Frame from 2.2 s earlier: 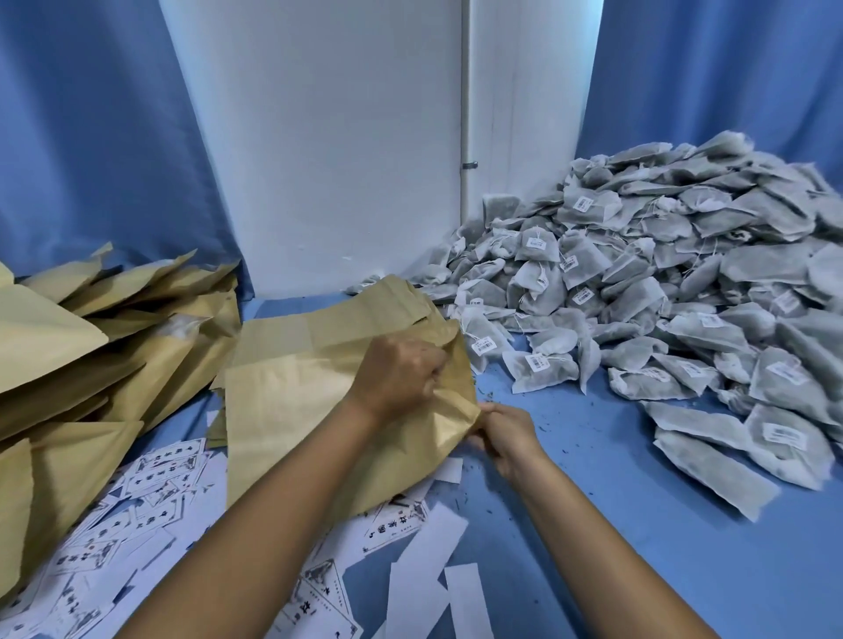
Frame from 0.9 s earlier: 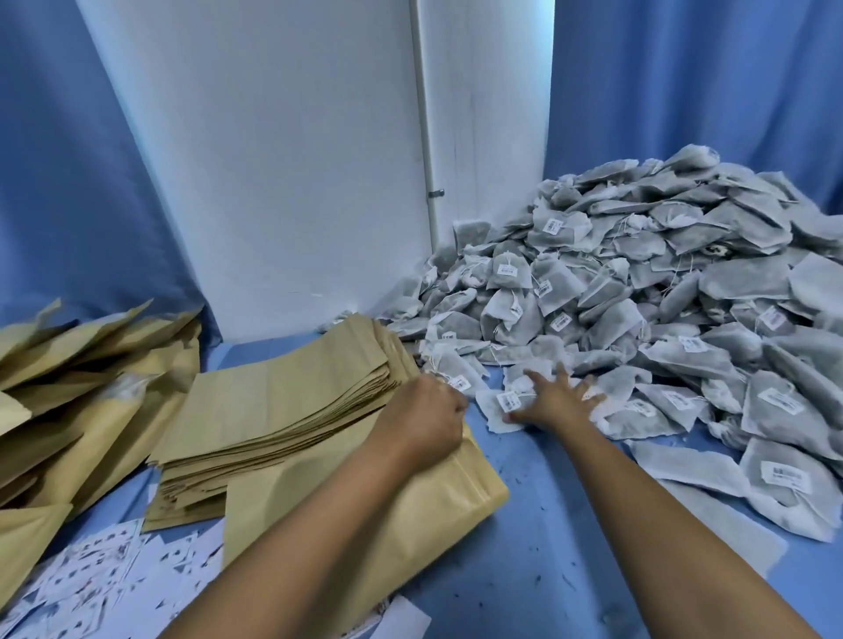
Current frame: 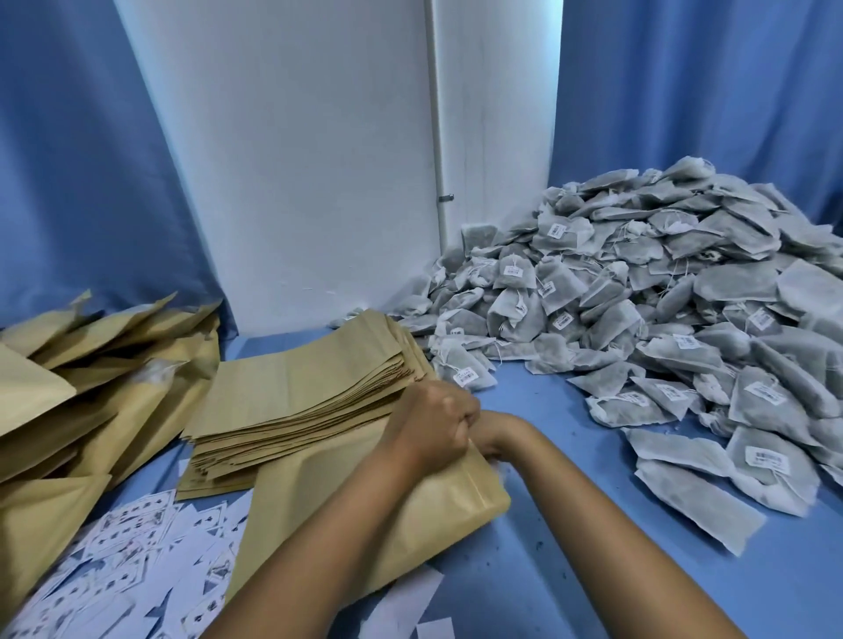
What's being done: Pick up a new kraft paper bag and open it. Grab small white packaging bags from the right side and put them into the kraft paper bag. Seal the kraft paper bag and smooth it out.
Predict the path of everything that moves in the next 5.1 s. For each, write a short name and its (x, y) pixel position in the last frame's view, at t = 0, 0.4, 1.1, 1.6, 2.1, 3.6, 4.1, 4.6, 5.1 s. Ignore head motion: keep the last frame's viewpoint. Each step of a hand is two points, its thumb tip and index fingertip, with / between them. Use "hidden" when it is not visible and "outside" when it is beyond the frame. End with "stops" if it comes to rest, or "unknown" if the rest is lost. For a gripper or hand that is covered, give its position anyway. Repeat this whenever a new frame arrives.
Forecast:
kraft paper bag: (369, 511) (355, 502) (361, 466) (347, 498) (300, 516) (290, 514) (297, 511) (306, 362) (311, 398)
bunch of white sachets: (462, 366) (462, 366) (454, 364) (500, 361) (469, 446) hidden hidden hidden hidden
left hand: (456, 411)/(457, 426) (442, 387)/(440, 403) (423, 366)/(416, 376) (419, 375)/(419, 389) (415, 402)/(420, 412) (342, 394)/(342, 405) (346, 398)/(345, 409) (285, 345)/(257, 313) (342, 424)/(352, 426)
right hand: (450, 443)/(445, 454) (450, 453)/(459, 456) (450, 374)/(472, 355) (508, 363)/(495, 347) (425, 421)/(430, 428) (365, 413)/(362, 432) (373, 378)/(375, 397) (389, 305)/(378, 301) (395, 376)/(399, 384)

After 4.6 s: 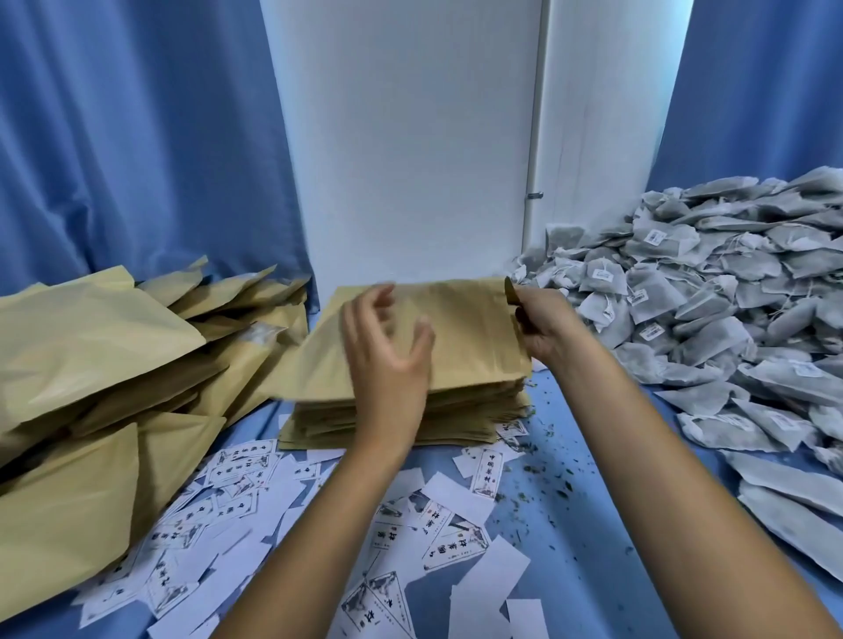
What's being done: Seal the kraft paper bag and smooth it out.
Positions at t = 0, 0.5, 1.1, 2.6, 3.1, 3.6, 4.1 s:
kraft paper bag: (415, 339) (412, 372) (428, 376) (422, 383) stops
left hand: (420, 317)/(398, 286) (443, 400)/(451, 403) (421, 440)/(422, 425) (427, 450)/(427, 435) (429, 448)/(430, 433) (453, 456)/(448, 454) (452, 468)/(447, 466)
right hand: (499, 293)/(490, 288) (491, 363)/(492, 372) (506, 373)/(523, 384) (476, 412)/(482, 415) (472, 418)/(479, 425) (459, 439)/(463, 434) (450, 458)/(456, 454)

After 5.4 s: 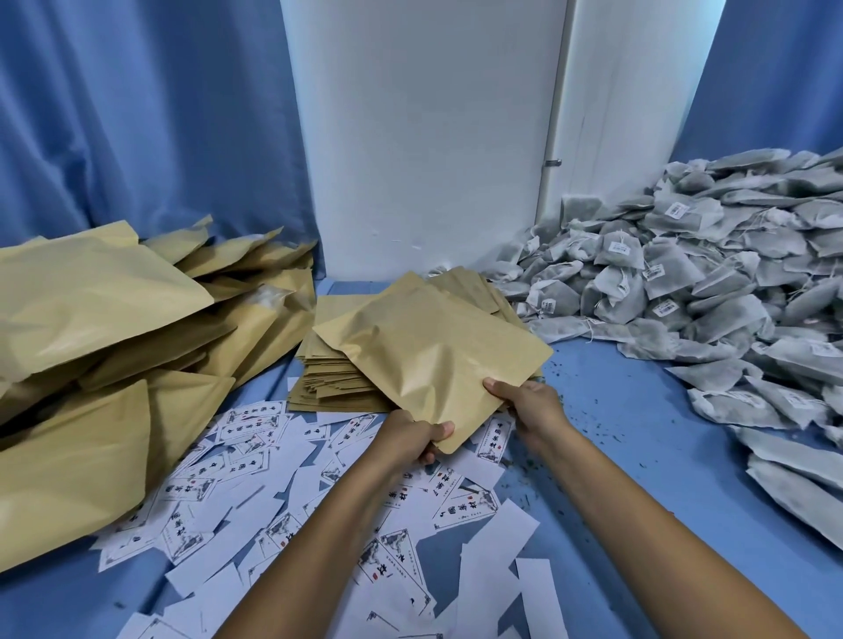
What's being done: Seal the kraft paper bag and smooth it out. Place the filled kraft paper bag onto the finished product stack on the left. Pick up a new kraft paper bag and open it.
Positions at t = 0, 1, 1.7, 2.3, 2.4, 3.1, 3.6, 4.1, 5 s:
kraft paper bag: (435, 356) (424, 366) (305, 320) outside outside outside outside outside hidden
kraft paper bag: (332, 311) (332, 311) (332, 311) (332, 311) (332, 311) (348, 314) (346, 324) (384, 391) (501, 450)
left hand: (452, 424)/(435, 428) (430, 444)/(417, 448) (274, 385)/(265, 352) (24, 348)/(31, 355) (43, 358)/(51, 367) outside/(16, 358) (89, 356)/(125, 369) (340, 417)/(335, 404) (597, 424)/(585, 432)
right hand: (482, 385)/(490, 385) (513, 366)/(520, 377) (417, 349)/(411, 328) (194, 351)/(190, 351) (264, 365)/(270, 353) (352, 368)/(365, 359) (375, 362)/(374, 362) (475, 377)/(499, 357) (585, 416)/(566, 418)

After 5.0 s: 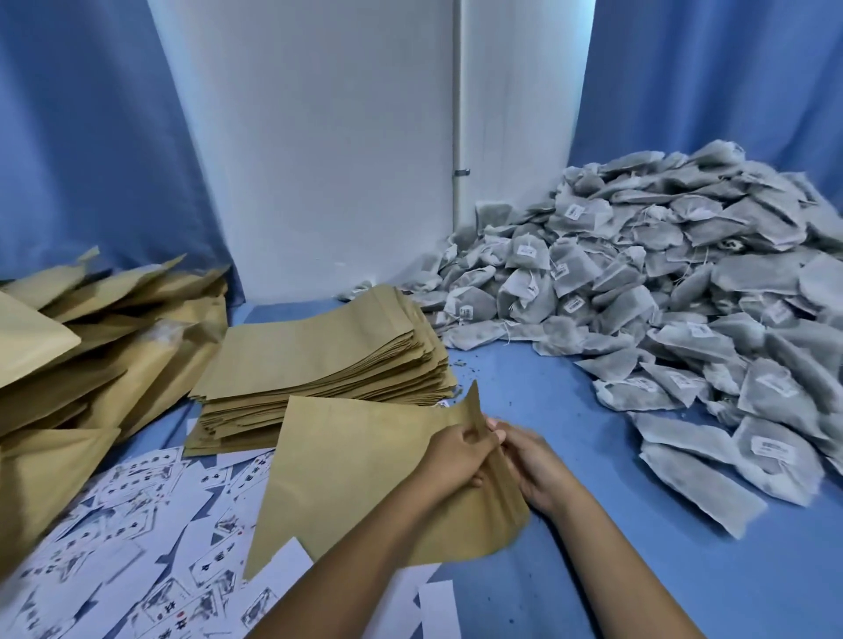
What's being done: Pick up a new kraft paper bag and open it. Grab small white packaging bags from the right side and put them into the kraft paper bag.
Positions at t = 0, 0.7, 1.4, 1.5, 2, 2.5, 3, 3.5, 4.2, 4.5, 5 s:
kraft paper bag: (382, 477) (378, 487) (397, 451) (403, 451) (434, 431) (462, 443) (458, 460) (451, 448) (450, 443) (426, 430) (186, 450)
pair of long white sachets: (695, 468) (695, 468) (695, 468) (695, 468) (695, 468) (697, 463) (557, 373) hidden hidden hidden hidden
bunch of white sachets: (639, 382) (639, 382) (639, 382) (639, 382) (639, 382) (639, 382) (639, 382) (637, 374) (582, 363) hidden hidden
left hand: (501, 430)/(493, 439) (476, 425)/(484, 377) (478, 382)/(482, 386) (473, 379)/(478, 385) (482, 359)/(486, 376) (526, 381)/(537, 390) (517, 372)/(527, 382) (499, 356)/(503, 362) (497, 347)/(506, 355) (500, 339)/(506, 352) (280, 330)/(292, 345)
right hand: (487, 424)/(472, 428) (484, 447)/(475, 440) (485, 393)/(484, 390) (487, 395)/(481, 407) (526, 404)/(535, 418) (683, 451)/(663, 420) (550, 401)/(562, 397) (589, 360)/(612, 342) (577, 358)/(567, 352) (535, 408)/(495, 400) (394, 429)/(402, 417)

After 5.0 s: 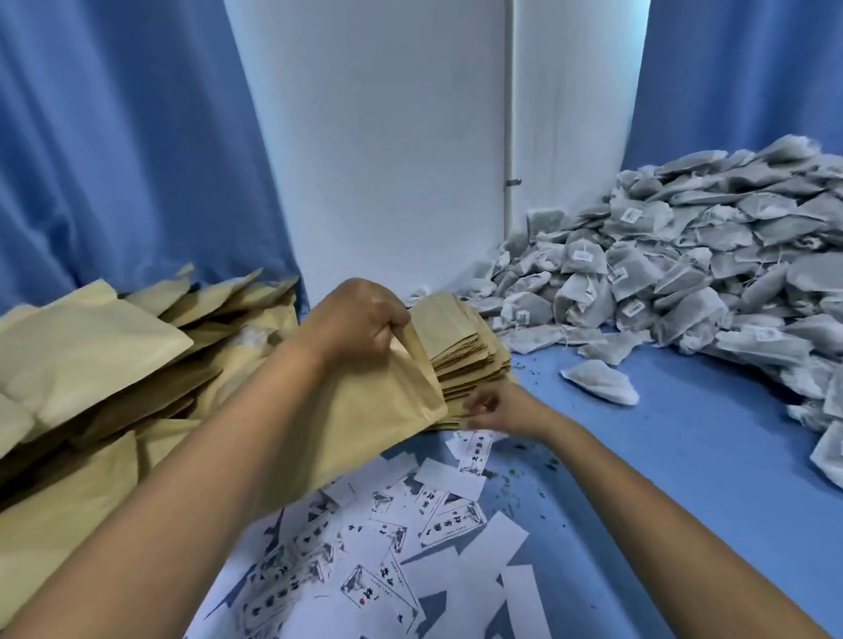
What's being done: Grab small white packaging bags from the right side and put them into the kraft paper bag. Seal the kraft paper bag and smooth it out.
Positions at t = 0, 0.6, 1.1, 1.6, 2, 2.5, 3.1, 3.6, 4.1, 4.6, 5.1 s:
kraft paper bag: (345, 415) (371, 444) (368, 454) (385, 461) (393, 315) (417, 368) (411, 368) (412, 371) (412, 375) (404, 371) (407, 371)
left hand: (376, 329)/(386, 341) (400, 366)/(410, 376) (429, 370)/(440, 380) (444, 365)/(450, 376) (382, 315)/(332, 320) (425, 416)/(425, 410) (422, 427)/(424, 424) (420, 427)/(417, 420) (420, 422)/(416, 414) stops
right hand: (466, 423)/(471, 412) (439, 472)/(442, 462) (468, 406)/(447, 416) (429, 360)/(434, 366) (470, 299)/(459, 284) (497, 354)/(511, 360) (485, 371)/(495, 380) (476, 390)/(489, 388) (452, 403)/(465, 405) (427, 420)/(437, 422) (409, 452)/(412, 449)

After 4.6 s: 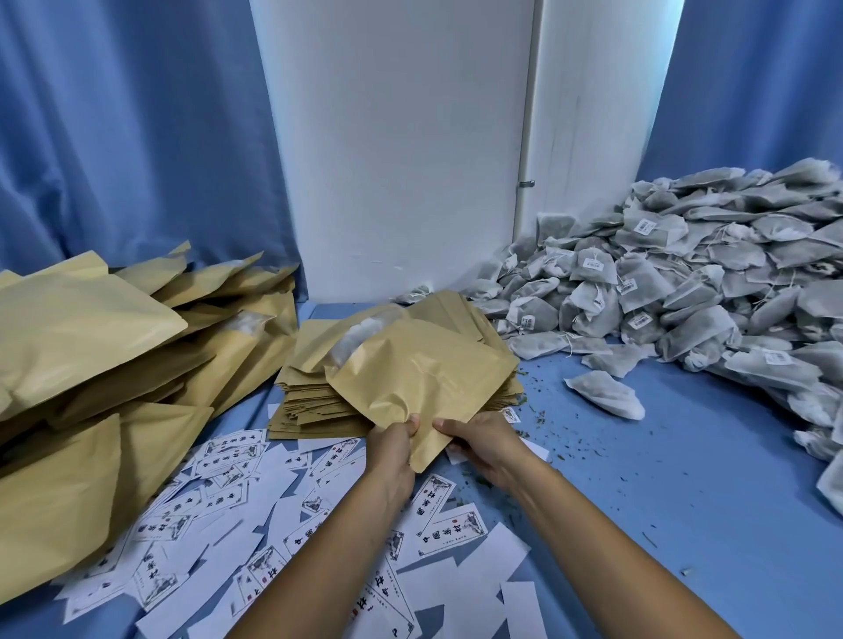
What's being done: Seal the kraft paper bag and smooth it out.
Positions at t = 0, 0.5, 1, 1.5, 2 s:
kraft paper bag: (411, 372) (414, 372) (398, 373) (395, 376) (283, 323)
left hand: (422, 420)/(422, 413) (425, 422)/(424, 413) (417, 419)/(417, 409) (405, 422)/(401, 410) (236, 360)/(237, 353)
right hand: (433, 424)/(443, 427) (412, 457)/(415, 454) (435, 414)/(437, 414) (463, 377)/(473, 377) (372, 344)/(372, 326)

